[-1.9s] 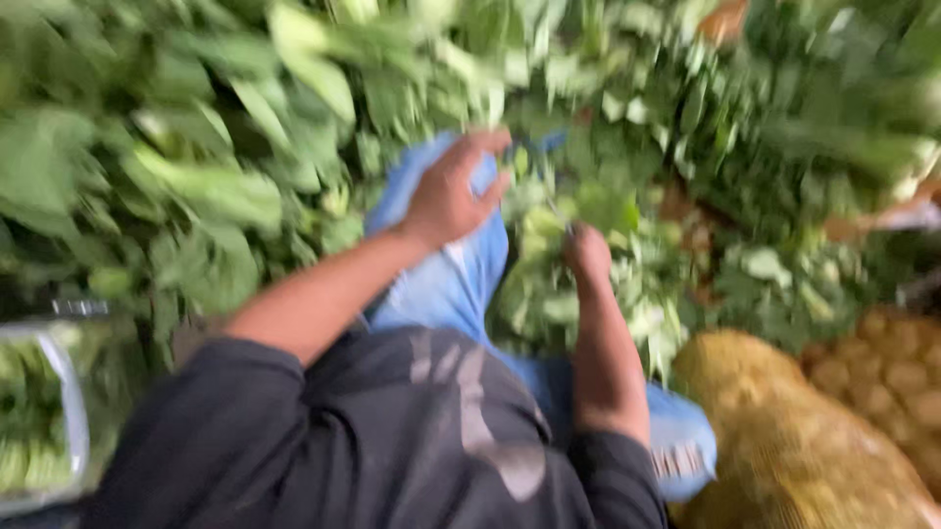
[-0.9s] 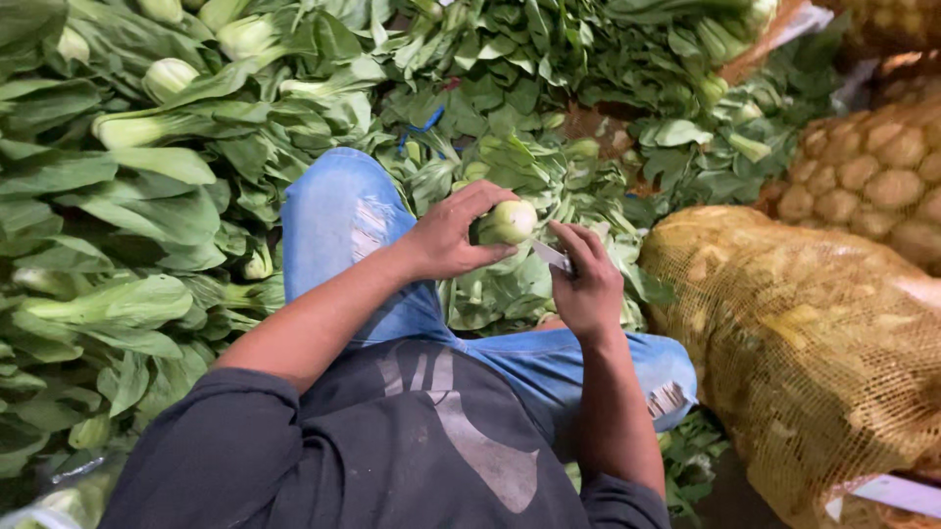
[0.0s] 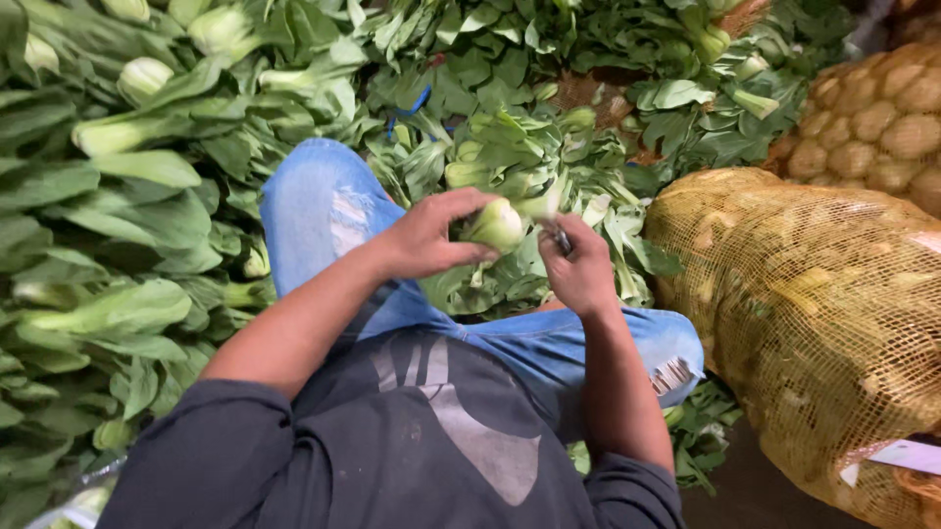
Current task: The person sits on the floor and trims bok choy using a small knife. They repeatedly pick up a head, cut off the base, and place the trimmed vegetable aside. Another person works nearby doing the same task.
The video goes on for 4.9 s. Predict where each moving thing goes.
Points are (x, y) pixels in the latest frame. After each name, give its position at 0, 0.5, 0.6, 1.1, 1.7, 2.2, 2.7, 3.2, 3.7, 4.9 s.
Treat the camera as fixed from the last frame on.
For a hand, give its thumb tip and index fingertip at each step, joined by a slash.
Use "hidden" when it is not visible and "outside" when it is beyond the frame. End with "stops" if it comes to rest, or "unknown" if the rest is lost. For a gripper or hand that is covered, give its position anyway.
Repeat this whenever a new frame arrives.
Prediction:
small knife: (559, 238) (568, 225) (571, 216) (584, 173) (499, 170) (520, 125) (663, 98) (632, 217) (526, 231) (558, 237)
small bok choy head: (494, 228) (500, 232) (507, 202) (470, 223) hidden hidden hidden hidden hidden hidden
leafy bok choy head: hidden hidden hidden hidden (446, 148) (446, 148) (508, 80) (474, 160) (491, 203) (499, 216)
left hand: (491, 262)/(503, 207) (518, 231)/(509, 199) (518, 197)/(499, 174) (449, 170)/(465, 167) (306, 70)/(295, 45) (376, 81)/(367, 50) (448, 130)/(444, 105) (507, 194)/(486, 129) (506, 231)/(498, 172) (510, 247)/(501, 188)
right hand: (540, 234)/(538, 211) (531, 239)/(529, 211) (573, 211)/(576, 189) (558, 185)/(555, 167) (489, 179)/(503, 143) (508, 129)/(519, 124) (609, 104)/(626, 127) (609, 203)/(612, 187) (536, 234)/(536, 201) (517, 235)/(542, 192)

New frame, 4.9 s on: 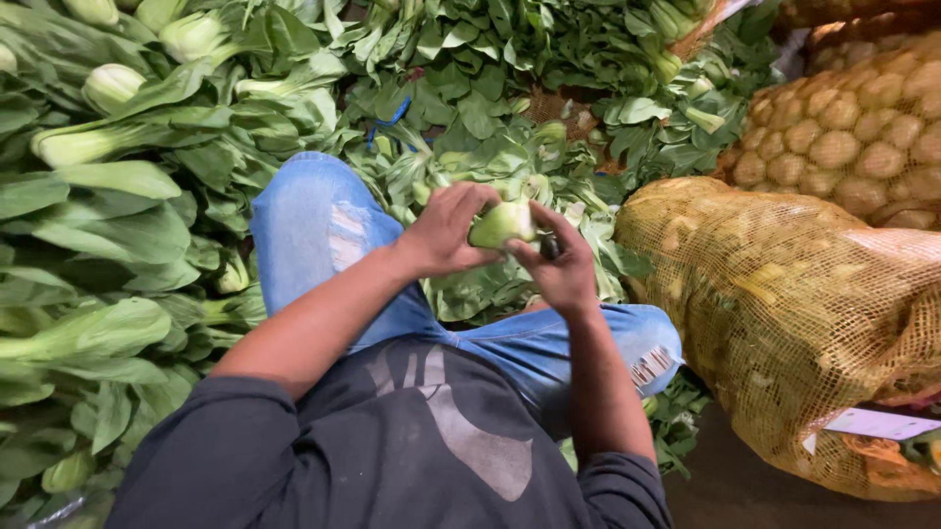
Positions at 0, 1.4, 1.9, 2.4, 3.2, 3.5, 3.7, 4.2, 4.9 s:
small knife: (548, 245) (574, 166) (478, 195) (484, 179) (579, 211) (589, 229) (558, 246) (536, 249) (583, 222)
bok choy head with long stalks: hidden hidden (453, 207) (466, 190) (504, 140) (512, 146) (511, 189) (514, 228) (503, 239)
right hand: (510, 244)/(532, 203) (558, 175)/(560, 161) (475, 199)/(482, 158) (494, 178)/(505, 181) (566, 219)/(574, 192) (586, 232)/(588, 205) (567, 248)/(566, 212) (551, 247)/(550, 220) (583, 228)/(582, 213)

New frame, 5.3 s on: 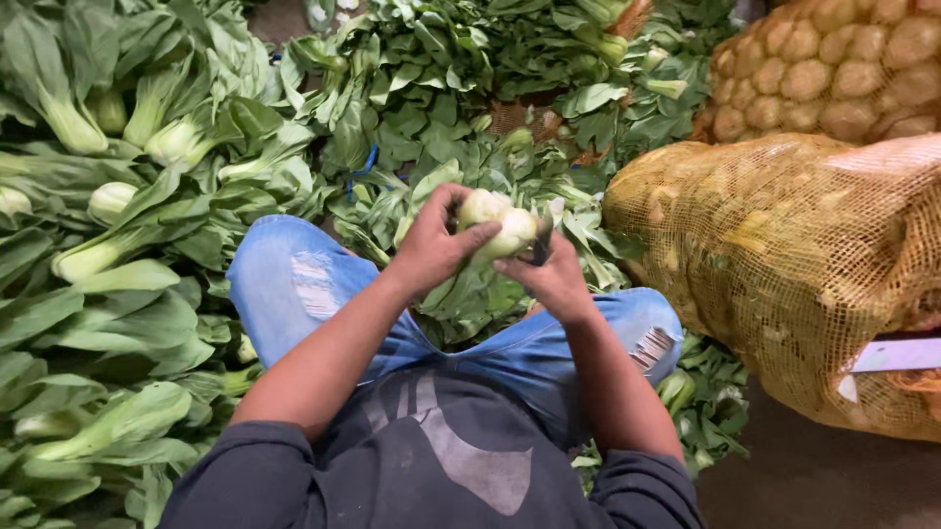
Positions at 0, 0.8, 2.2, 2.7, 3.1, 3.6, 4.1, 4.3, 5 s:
small knife: (541, 242) (548, 264) (582, 190) (563, 185) (559, 176) hidden hidden hidden (439, 148)
bok choy head with long stalks: (494, 228) (505, 237) (452, 212) (417, 221) outside hidden hidden hidden hidden
plump bok choy head: (418, 210) (418, 210) (418, 210) (418, 210) (418, 210) (418, 210) (418, 210) (402, 229) (412, 174)
left hand: (495, 229)/(480, 200) (525, 270)/(506, 206) (449, 187)/(430, 189) (404, 206)/(394, 186) outside (18, 135)/outside (139, 209)/(101, 155) (263, 242)/(250, 206) (404, 221)/(365, 154)
right hand: (500, 267)/(509, 228) (548, 270)/(545, 230) (574, 202)/(587, 190) (544, 191)/(556, 178) (535, 184)/(546, 173) (537, 217)/(544, 197) (399, 237)/(400, 205) (383, 244)/(379, 204) (431, 192)/(394, 150)

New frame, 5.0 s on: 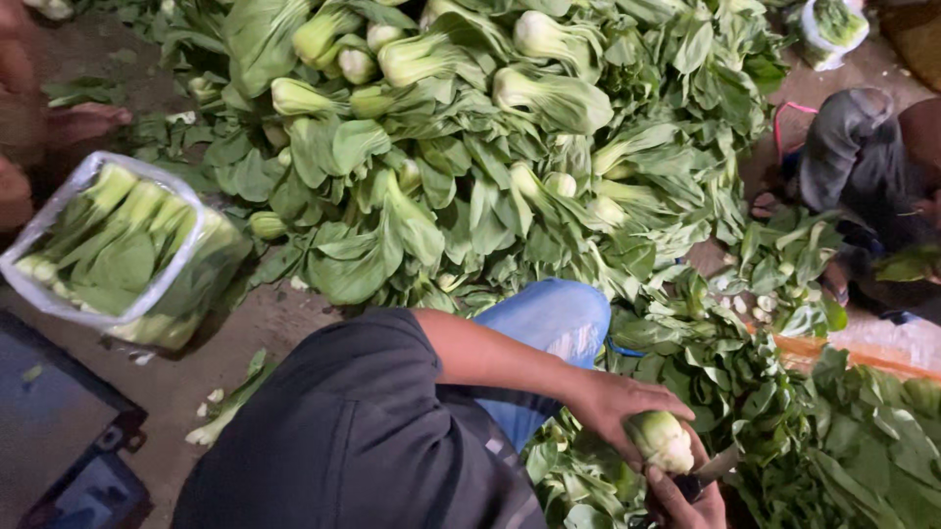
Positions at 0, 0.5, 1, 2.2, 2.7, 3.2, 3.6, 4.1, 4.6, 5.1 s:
small knife: (703, 475) (659, 526) (628, 518) outside outside outside outside outside outside outside
plump bok choy head: (657, 441) (664, 451) (650, 492) (636, 508) (630, 515) (659, 516) (679, 523) outside (666, 525) (656, 522)
left hand: (629, 457)/(684, 411) (637, 482)/(678, 434) (616, 517)/(663, 474) (595, 526)/(645, 502) outside/(641, 507) outside/(674, 502) (650, 524)/(680, 494) outside/(682, 506) outside/(677, 508) outside/(665, 507)
right hand: (654, 471)/(678, 421) outside/(687, 503) (630, 528)/(658, 508) outside outside (611, 515)/(660, 506) outside outside outside outside

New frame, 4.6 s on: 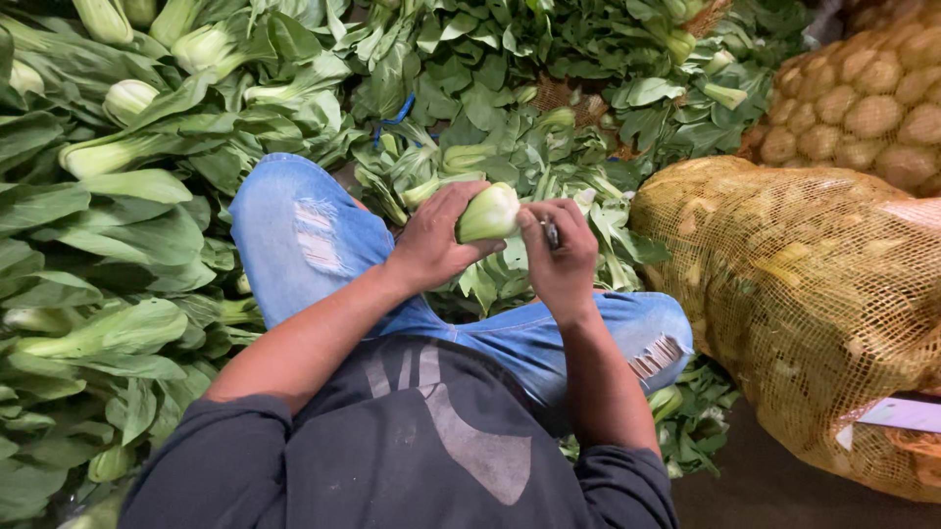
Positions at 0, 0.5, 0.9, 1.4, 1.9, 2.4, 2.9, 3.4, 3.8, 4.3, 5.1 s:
small knife: (550, 232) (536, 255) (527, 263) (530, 267) (520, 278) (526, 275) (524, 287) (520, 288) (519, 289) (520, 278) (535, 270)
plump bok choy head: (487, 215) (483, 221) (491, 242) (486, 253) (487, 257) (487, 270) (477, 256) (479, 272) (482, 272) (498, 267) (501, 269)
left hand: (502, 249)/(487, 186) (492, 259)/(487, 193) (491, 277)/(497, 211) (483, 290)/(498, 225) (483, 296)/(502, 232) (478, 306)/(505, 240) (470, 295)/(495, 229) (473, 310)/(501, 245) (475, 311)/(504, 243) (490, 300)/(510, 231) (490, 299)/(508, 236)
right hand: (527, 214)/(531, 207) (541, 262)/(539, 224) (533, 271)/(526, 235) (532, 276)/(523, 246) (527, 280)/(521, 252) (536, 279)/(529, 240) (532, 293)/(521, 259) (530, 293)/(518, 258) (526, 290)/(518, 260) (526, 286)/(525, 253) (536, 271)/(531, 245)

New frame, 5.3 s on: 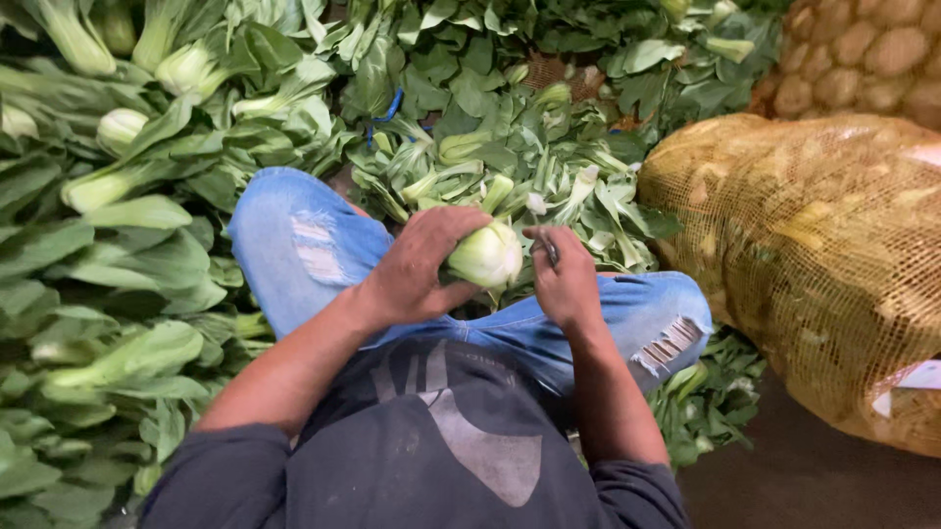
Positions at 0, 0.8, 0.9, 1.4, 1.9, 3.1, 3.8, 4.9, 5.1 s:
small knife: (548, 248) (621, 203) hidden hidden hidden (613, 182) (566, 223) (591, 239) (582, 243)
plump bok choy head: (484, 256) (419, 159) (382, 142) outside hidden hidden hidden hidden hidden
pale-based bok choy head: hidden hidden hidden hidden hidden (535, 123) (556, 187) (541, 196) (539, 187)
left hand: (481, 287)/(485, 218) (444, 183)/(396, 117) (369, 124)/(353, 90) outside (193, 49)/(162, 7) (548, 159)/(548, 93) (555, 215)/(549, 148) (542, 231)/(541, 160) (546, 221)/(542, 155)
right hand: (533, 243)/(528, 228) (560, 190)/(560, 188) (576, 147)/(575, 143) (559, 133)/(565, 129) (546, 141)/(555, 125) (574, 205)/(566, 181) (575, 225)/(582, 196) (582, 240)/(588, 219) (558, 233)/(571, 204)

